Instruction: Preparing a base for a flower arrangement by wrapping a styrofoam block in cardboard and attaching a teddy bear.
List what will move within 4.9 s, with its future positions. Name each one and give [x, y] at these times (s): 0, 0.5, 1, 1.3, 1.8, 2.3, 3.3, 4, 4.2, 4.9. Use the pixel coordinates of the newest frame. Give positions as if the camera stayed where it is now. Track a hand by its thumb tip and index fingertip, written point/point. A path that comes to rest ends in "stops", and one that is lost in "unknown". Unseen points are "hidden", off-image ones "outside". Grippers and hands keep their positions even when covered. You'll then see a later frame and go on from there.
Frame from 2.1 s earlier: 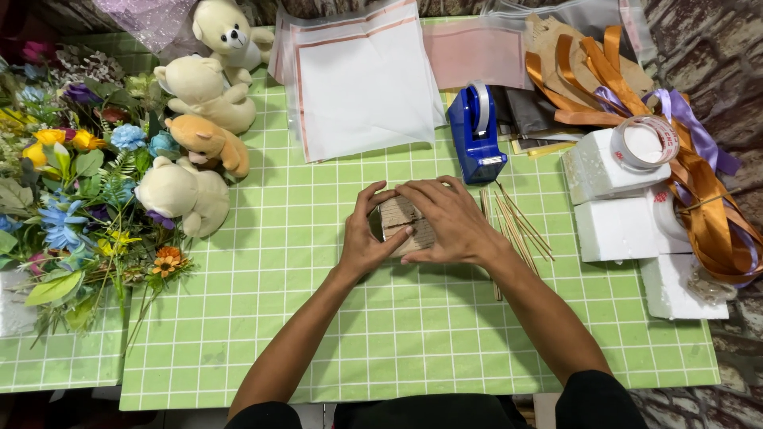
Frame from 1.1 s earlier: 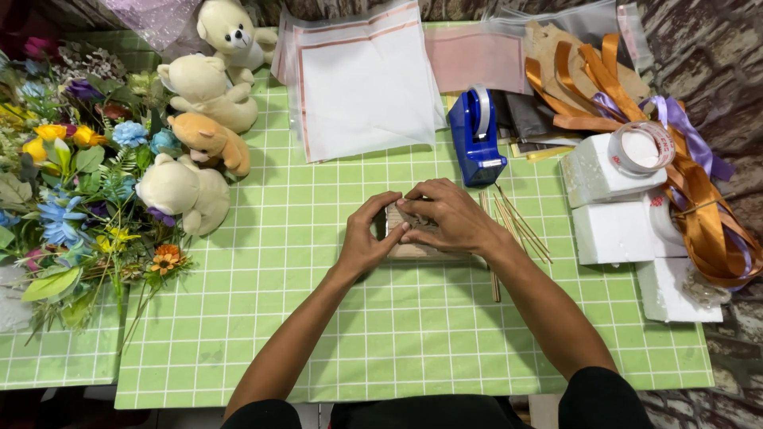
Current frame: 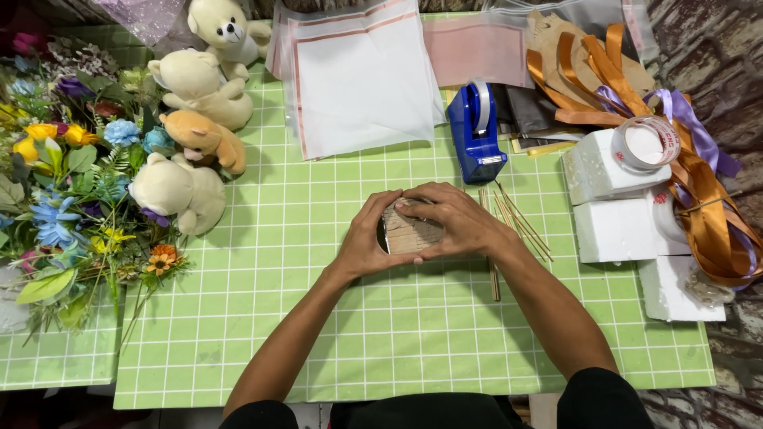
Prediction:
blue tape dispenser: [476, 133] [476, 133] [476, 133] [476, 133] [476, 133] [482, 140] [495, 134] stops
clear tape strip: hidden hidden hidden hidden hidden [497, 165] [510, 178] [498, 182] [506, 179] [426, 210]
left hand: [422, 261]/[404, 193] [421, 254]/[403, 196] [418, 250]/[404, 198] [413, 241]/[405, 202] stops
right hand: [416, 260]/[400, 215] [418, 265]/[408, 200] [415, 262]/[408, 210] [417, 261]/[409, 215] [506, 134]/[495, 141] [505, 160]/[496, 173] [488, 179]/[513, 184] [483, 186]/[480, 187] [489, 185]/[490, 187] [435, 221]/[420, 189]

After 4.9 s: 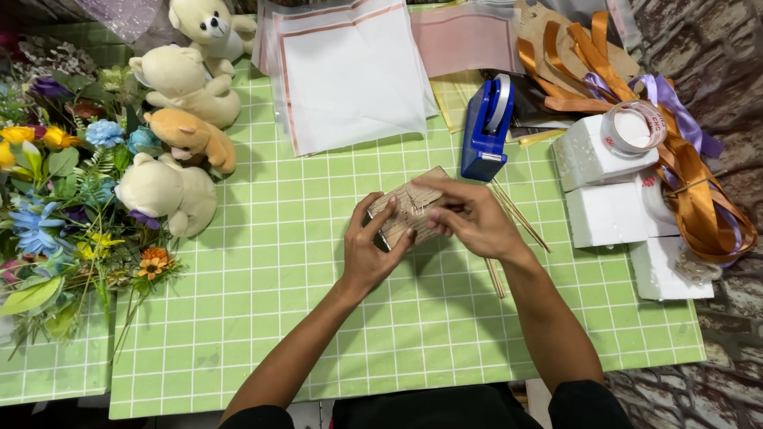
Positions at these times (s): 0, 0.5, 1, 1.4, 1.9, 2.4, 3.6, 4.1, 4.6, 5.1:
clear tape strip: [423, 203] [401, 205] [400, 207] [401, 215] [402, 221] [398, 221] [401, 223] [407, 228] [413, 228] hidden
left hand: [409, 231]/[394, 199] [409, 232]/[393, 199] [409, 233]/[393, 199] [411, 234]/[394, 199] [412, 234]/[393, 199] [415, 237]/[390, 196] [416, 236]/[391, 196] [415, 236]/[400, 198] [418, 233]/[412, 210] [426, 242]/[412, 217]
right hand: [433, 213]/[417, 181] [398, 213]/[400, 186] [399, 219]/[406, 196] [404, 224]/[414, 196] [430, 232]/[418, 231] [419, 229]/[391, 212] [443, 230]/[446, 201] [424, 240]/[417, 205] stops

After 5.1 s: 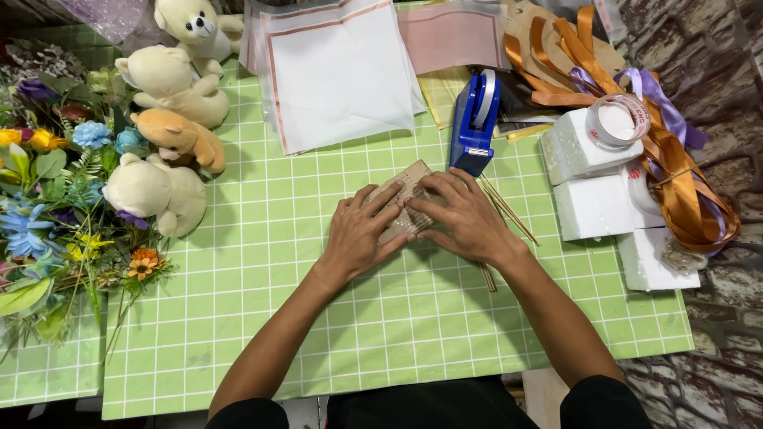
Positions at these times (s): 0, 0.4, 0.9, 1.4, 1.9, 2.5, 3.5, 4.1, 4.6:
blue tape dispenser: [475, 123] [475, 123] [475, 123] [475, 123] [476, 120] [459, 121] stops
clear tape strip: hidden hidden hidden hidden hidden hidden [462, 119] [477, 126] [469, 163]
left hand: [414, 237]/[401, 212] [413, 216]/[399, 188] [412, 214]/[400, 188] [408, 214]/[399, 195] [405, 215]/[393, 200] stops
right hand: [419, 235]/[408, 202] [416, 211]/[404, 192] [415, 210]/[409, 196] [463, 170]/[465, 153] [459, 149]/[502, 134] [447, 151]/[486, 136] [473, 116]/[457, 129] [489, 126]/[478, 144] [470, 174]/[473, 189]

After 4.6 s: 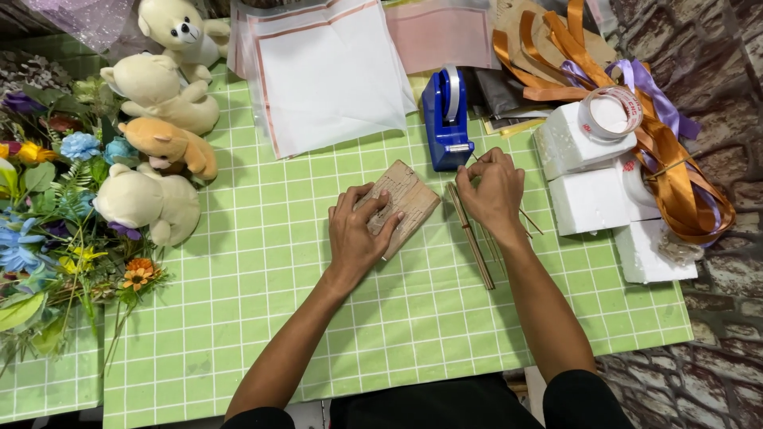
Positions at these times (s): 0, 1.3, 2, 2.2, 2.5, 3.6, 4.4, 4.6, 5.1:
clear tape strip: [463, 161] [392, 194] [394, 197] [396, 200] [398, 201] [401, 203] hidden hidden hidden
right hand: [464, 172]/[467, 187] [391, 197]/[398, 215] [394, 193]/[420, 220] [400, 200]/[431, 222] [408, 207]/[434, 229] [424, 214]/[419, 209] [405, 189]/[382, 183] [401, 187]/[379, 180] [394, 189]/[384, 186]

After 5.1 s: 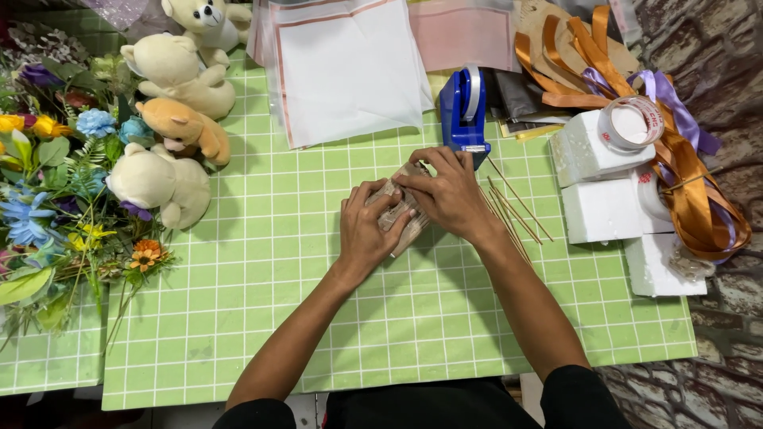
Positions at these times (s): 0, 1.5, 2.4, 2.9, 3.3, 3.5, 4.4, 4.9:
clear tape strip: hidden hidden hidden [477, 125] [487, 107] [478, 155] [424, 183] [396, 189]
left hand: [412, 213]/[401, 204] [409, 214]/[401, 200] [408, 215]/[401, 202] [411, 214]/[401, 200] [412, 214]/[402, 200] [412, 214]/[402, 200] [413, 228]/[400, 194] [409, 229]/[373, 176]
right hand: [409, 187]/[399, 183] [429, 196]/[422, 204] [425, 195]/[419, 206] [492, 122]/[479, 127] [497, 113]/[485, 129] [481, 162]/[477, 176] [434, 195]/[417, 168] [391, 203]/[391, 177]

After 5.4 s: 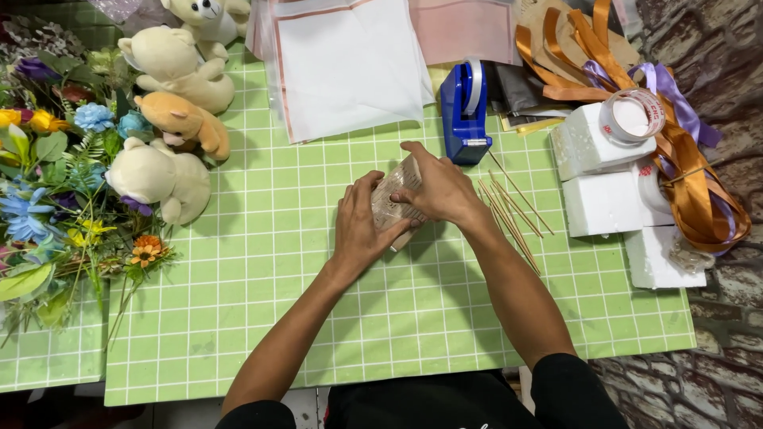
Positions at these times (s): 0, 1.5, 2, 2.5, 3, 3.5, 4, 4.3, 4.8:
right hand: [393, 200]/[404, 151] [419, 196]/[404, 198] [420, 196]/[392, 189] [418, 199]/[389, 186] [415, 198]/[390, 188] [419, 202]/[399, 202] [446, 200]/[436, 212] [433, 210]/[421, 214] [428, 208]/[423, 213]

